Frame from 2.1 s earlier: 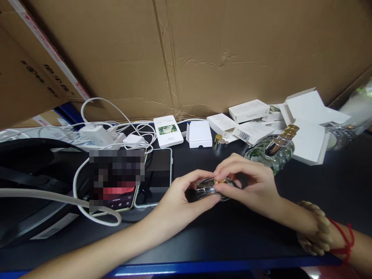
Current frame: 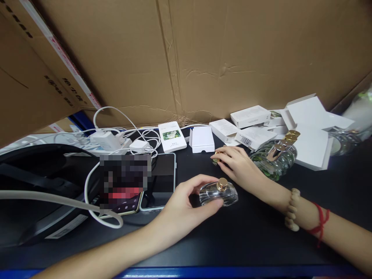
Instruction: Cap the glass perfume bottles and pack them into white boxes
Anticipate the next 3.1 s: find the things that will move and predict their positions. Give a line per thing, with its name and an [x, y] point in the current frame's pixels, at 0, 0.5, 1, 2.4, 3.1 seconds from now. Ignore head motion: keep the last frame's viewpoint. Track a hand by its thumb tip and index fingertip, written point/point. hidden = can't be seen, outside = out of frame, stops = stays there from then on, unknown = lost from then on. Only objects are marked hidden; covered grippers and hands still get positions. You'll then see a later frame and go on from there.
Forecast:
gold bottle cap: [216, 159] [227, 149] [229, 169] [223, 185] hidden
left hand: [222, 202]/[223, 186] [223, 201]/[223, 185] [222, 202]/[222, 187] [223, 204]/[224, 186] [209, 189]/[211, 181]
right hand: [220, 160]/[212, 160] [231, 153]/[222, 139] [217, 168]/[208, 164] [216, 197]/[226, 189] [244, 159]/[235, 164]

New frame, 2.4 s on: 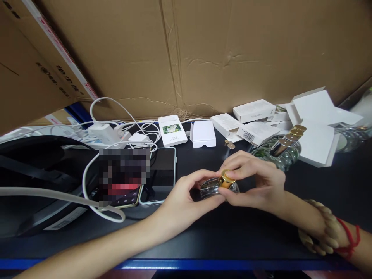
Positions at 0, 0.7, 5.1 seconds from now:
clear glass perfume bottle: [216, 188] hidden [254, 162]
left hand: [223, 199]/[225, 181] [210, 184]/[212, 176] [196, 162]/[191, 136]
right hand: [217, 193]/[229, 184] [247, 154]/[237, 159] [207, 134]/[208, 127]

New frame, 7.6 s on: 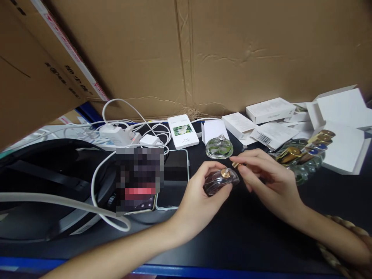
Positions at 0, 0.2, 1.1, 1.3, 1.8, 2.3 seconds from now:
pink glass perfume bottle: [221, 181] [222, 181] [220, 190] [219, 191] [220, 193] [229, 195]
small gold spray nozzle: [236, 165] [236, 166] [228, 185] [233, 184] [230, 189] hidden
left hand: [229, 186]/[227, 172] [224, 191]/[229, 172] [227, 198]/[232, 184] [232, 199]/[234, 184] [232, 199]/[236, 187] [230, 205]/[236, 189]
right hand: [239, 168]/[228, 162] [238, 170]/[228, 163] [230, 189]/[226, 187] [228, 192]/[226, 181] [232, 195]/[226, 190] [247, 152]/[248, 153]

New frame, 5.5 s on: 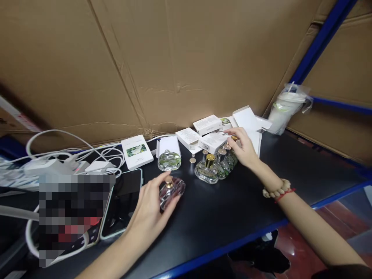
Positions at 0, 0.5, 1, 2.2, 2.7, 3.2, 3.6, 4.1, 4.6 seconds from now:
green glass perfume bottle: [229, 159] [229, 159] [229, 160] [245, 189] [190, 216] [180, 215] [176, 215] [179, 209] [181, 208]
gold bottle cap: [231, 144] [234, 146] hidden [255, 175] [191, 210] [180, 213] [174, 201] [175, 200] [173, 188]
left hand: [172, 194]/[170, 174] [237, 249]/[246, 240] [226, 159]/[220, 154] [226, 236]/[227, 232] [189, 220]/[189, 207] [185, 216]/[187, 220] [183, 212]/[186, 209] [182, 209]/[185, 201] [182, 208]/[183, 193]
right hand: [227, 138]/[223, 135] [238, 134]/[227, 142] [231, 143]/[229, 143] [247, 180]/[242, 178] [175, 216]/[179, 203] [167, 212]/[186, 217] [162, 204]/[170, 198] [173, 206]/[173, 212] [174, 201]/[168, 195]

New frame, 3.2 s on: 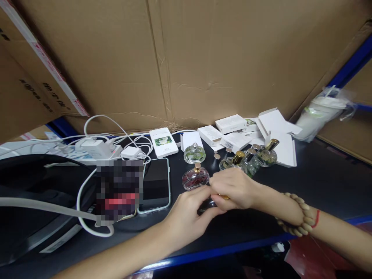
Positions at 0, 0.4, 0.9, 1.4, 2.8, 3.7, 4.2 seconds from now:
green glass perfume bottle: [208, 205] [203, 204] [205, 199] [207, 198] [213, 198] stops
gold bottle cap: [223, 198] [215, 187] [216, 187] [217, 175] [268, 176] [212, 162] [202, 167]
left hand: [219, 205]/[221, 208] [218, 201]/[221, 198] [214, 198]/[217, 191] [215, 197]/[215, 184] [217, 190]/[222, 184] [214, 190]/[217, 183] [186, 182]/[185, 176]
right hand: [213, 195]/[224, 204] [201, 189]/[209, 185] [213, 192]/[213, 197] [218, 186]/[209, 181] [266, 187]/[246, 175] [208, 164]/[192, 154] [197, 178]/[187, 169]

